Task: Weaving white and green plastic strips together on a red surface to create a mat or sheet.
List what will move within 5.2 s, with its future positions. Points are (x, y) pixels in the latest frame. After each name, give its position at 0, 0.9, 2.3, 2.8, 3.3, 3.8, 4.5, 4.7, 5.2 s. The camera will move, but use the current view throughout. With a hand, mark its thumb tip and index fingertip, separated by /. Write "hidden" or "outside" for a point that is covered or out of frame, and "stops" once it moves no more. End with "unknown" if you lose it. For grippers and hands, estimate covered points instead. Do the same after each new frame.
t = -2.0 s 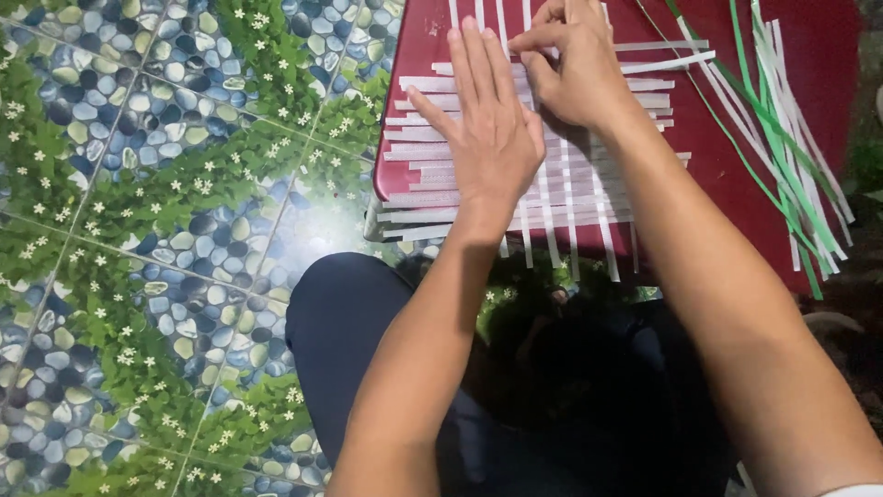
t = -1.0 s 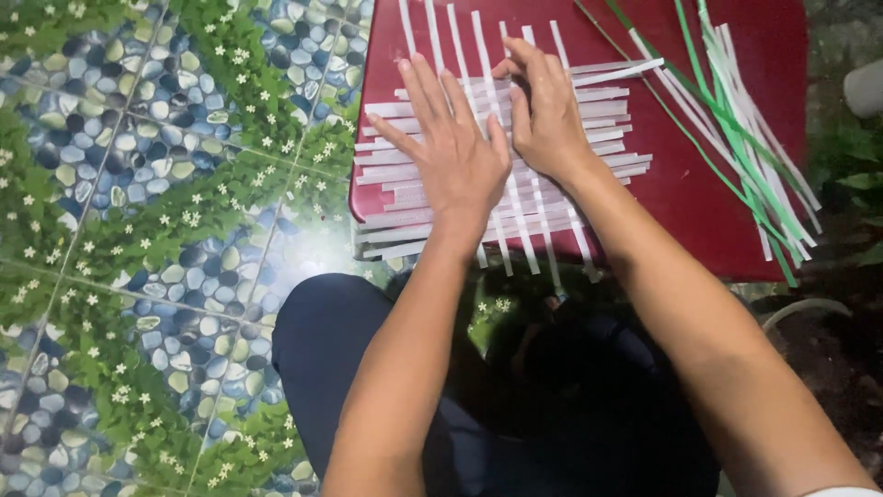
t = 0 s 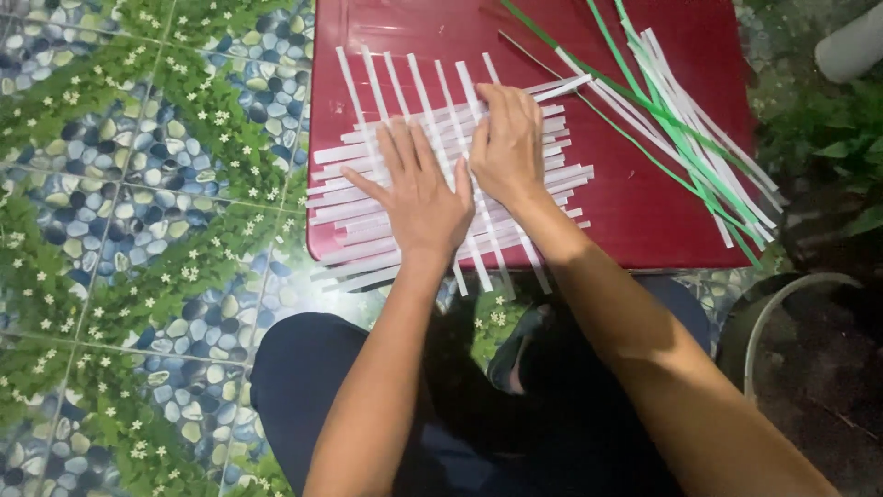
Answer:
left hand: (459, 158)/(412, 121) (456, 158)/(416, 118) (458, 168)/(415, 131) (460, 169)/(421, 133) (445, 145)/(396, 98) (440, 156)/(402, 112) (436, 150)/(410, 103) stops
right hand: (488, 122)/(480, 90) (487, 128)/(485, 81) (474, 128)/(444, 105) (476, 126)/(446, 105) (476, 129)/(449, 106) (477, 119)/(476, 93) (498, 140)/(527, 86) (505, 143)/(534, 92) (485, 146)/(494, 103)

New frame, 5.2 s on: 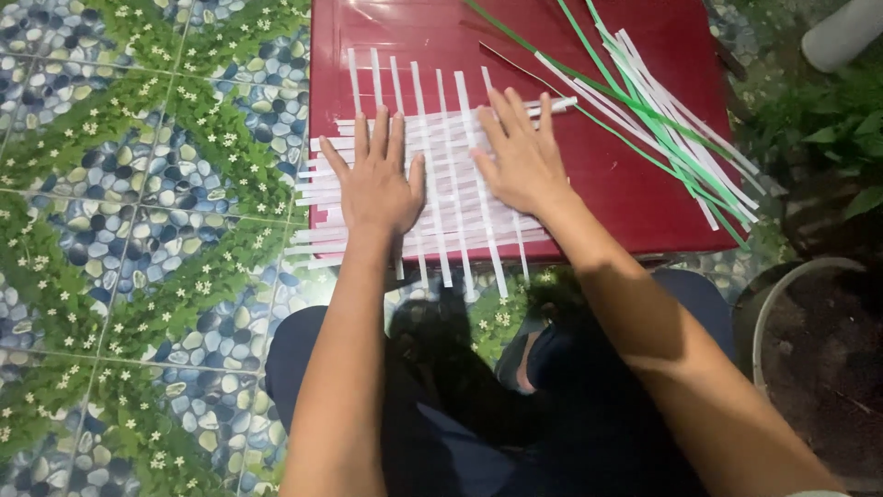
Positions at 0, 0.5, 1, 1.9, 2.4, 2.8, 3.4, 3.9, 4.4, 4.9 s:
woven white strip mat: (430, 182) (426, 186) (438, 191) (441, 189) (445, 193) (444, 191) stops
single white plastic strip: hidden hidden hidden (688, 107) (635, 110) (635, 120) (612, 124) (604, 122) (595, 117) (585, 109)
left hand: (422, 153)/(399, 113) (419, 159)/(403, 117) (425, 160)/(411, 118) (429, 161)/(416, 118) (470, 105)/(444, 41) (493, 176)/(484, 133) (483, 183)/(464, 135) (490, 187)/(473, 131) stops
right hand: (471, 149)/(477, 109) (442, 172)/(451, 119) (472, 154)/(480, 102) (681, 81)/(676, 80) (599, 96)/(586, 98) (574, 108)/(574, 114) (557, 115)/(546, 113) (553, 112)/(544, 110) (545, 109)/(538, 108) (540, 110)/(529, 109)

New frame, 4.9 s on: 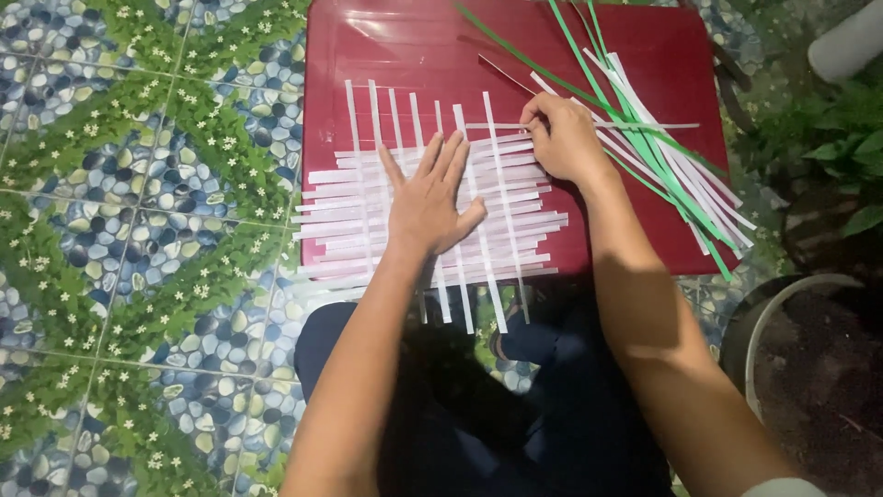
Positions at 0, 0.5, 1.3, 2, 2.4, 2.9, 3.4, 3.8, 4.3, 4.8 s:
single white plastic strip: (579, 126) (573, 125) (587, 116) (572, 116) (584, 99) (565, 118) (568, 120) (569, 118) (595, 90) (588, 90)
left hand: (481, 203)/(468, 142) (488, 196)/(467, 138) (488, 195)/(468, 136) (488, 195)/(467, 135) (475, 186)/(433, 129) (480, 195)/(446, 139) (482, 197)/(467, 141) stops
right hand: (534, 125)/(524, 124) (531, 119)/(523, 125) (526, 118)/(514, 118) (520, 119)/(511, 120) (509, 117)/(500, 118) (514, 117)/(501, 117) (518, 116)/(513, 117) (519, 114)/(510, 118) (508, 116)/(497, 115) (508, 123)/(488, 124)

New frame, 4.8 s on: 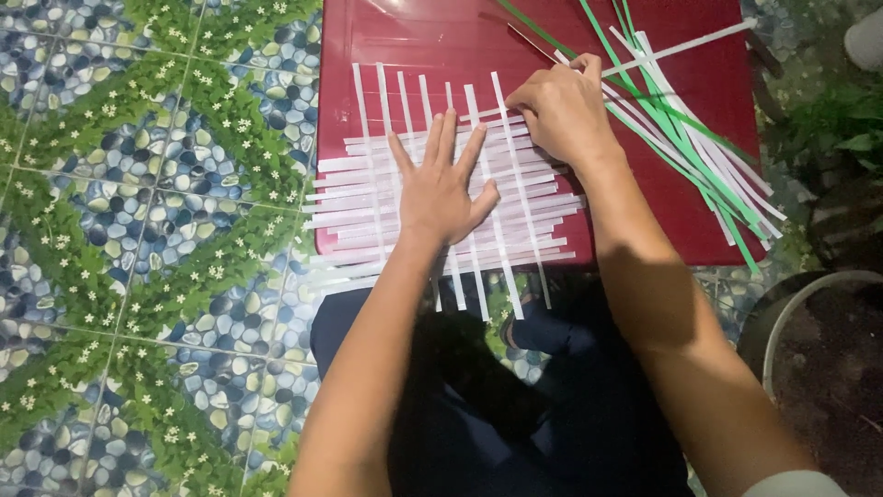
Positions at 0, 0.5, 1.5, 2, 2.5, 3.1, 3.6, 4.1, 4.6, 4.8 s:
single white plastic strip: (614, 70) (605, 84) (588, 99) (597, 89) (581, 99) (570, 103) (562, 105) (552, 100) (541, 93) (539, 92)
left hand: (500, 179)/(486, 121) (497, 179)/(486, 121) (496, 179)/(485, 123) (498, 179)/(486, 123) (497, 179)/(487, 123) (474, 173)/(459, 128) (464, 166)/(420, 124) (458, 165)/(414, 129) stops
right hand: (527, 105)/(507, 106) (515, 108)/(511, 101) (521, 107)/(519, 111) (522, 107)/(518, 105) (519, 111)/(518, 98) (522, 105)/(520, 105) (519, 104)/(517, 106) (513, 103)/(510, 104) (505, 97)/(505, 98) (503, 95)/(503, 95)

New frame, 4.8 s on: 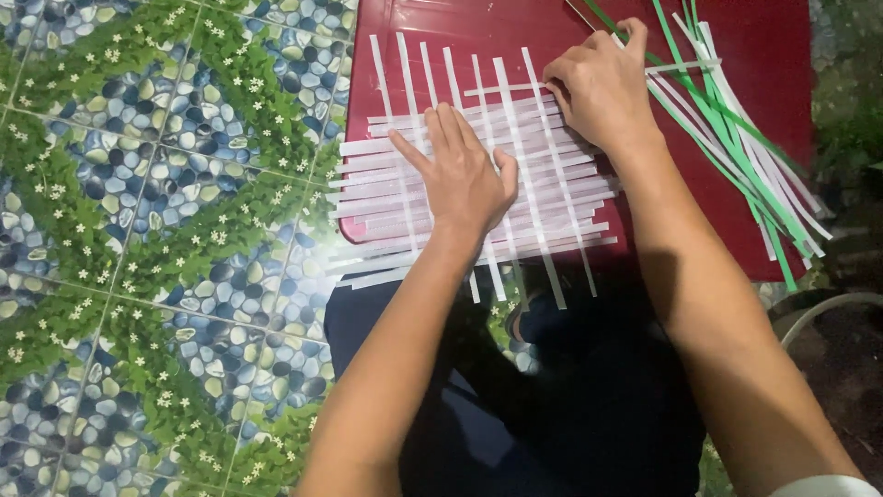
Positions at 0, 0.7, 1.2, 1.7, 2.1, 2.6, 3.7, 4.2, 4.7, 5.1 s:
single white plastic strip: (593, 79) (587, 80) (581, 89) (577, 84) (575, 88) (571, 87) (559, 91) (552, 97) (561, 108) (559, 105)
left hand: (497, 149)/(450, 106) (495, 151)/(451, 101) (497, 150)/(453, 104) (496, 151)/(457, 103) (497, 151)/(455, 102) (495, 152)/(453, 104) (446, 105)/(390, 43) (440, 160)/(417, 112) (457, 165)/(429, 109) (453, 166)/(425, 109)
right hand: (551, 78)/(551, 78) (553, 78)/(546, 81) (512, 83)/(518, 69) (492, 88)/(497, 94) (488, 91)/(489, 97) (483, 94)/(484, 87) (490, 92)/(487, 93) (481, 99)/(476, 93) (431, 98)/(414, 39) (452, 72)/(423, 40)

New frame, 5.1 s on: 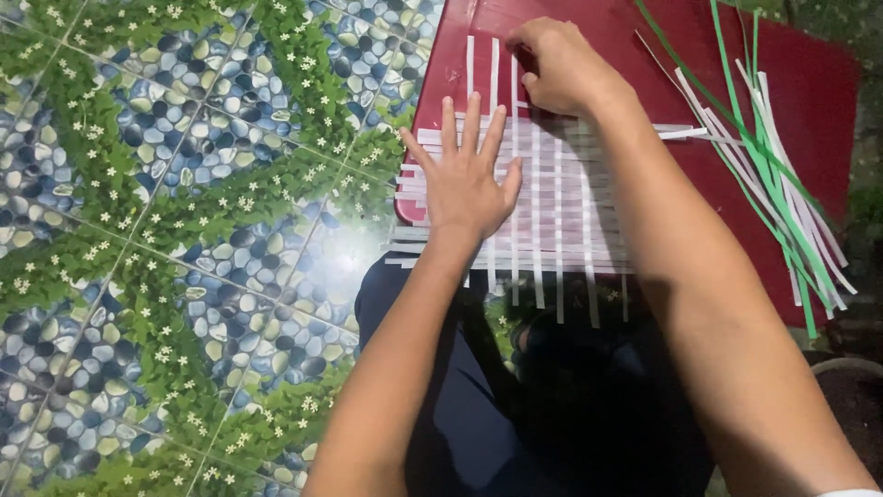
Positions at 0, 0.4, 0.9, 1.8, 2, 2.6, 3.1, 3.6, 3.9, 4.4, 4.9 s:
single white plastic strip: (628, 121) (626, 122) (625, 122) (623, 121) (623, 121) (621, 113) (617, 106) (616, 104) (617, 103) (610, 107) (606, 110)
left hand: (520, 161)/(501, 104) (519, 161)/(501, 106) (521, 161)/(501, 106) (520, 160)/(500, 105) (520, 160)/(500, 104) (520, 160)/(500, 104) (518, 159)/(499, 104) (521, 158)/(484, 105) stops
right hand: (530, 74)/(508, 41) (526, 85)/(509, 43) (513, 102)/(501, 48) (523, 98)/(502, 20) (528, 102)/(530, 78) (522, 96)/(522, 101) (522, 105)/(520, 107) (521, 104)/(522, 109) (531, 108)/(535, 99) (519, 103)/(526, 112) (521, 101)/(518, 111)

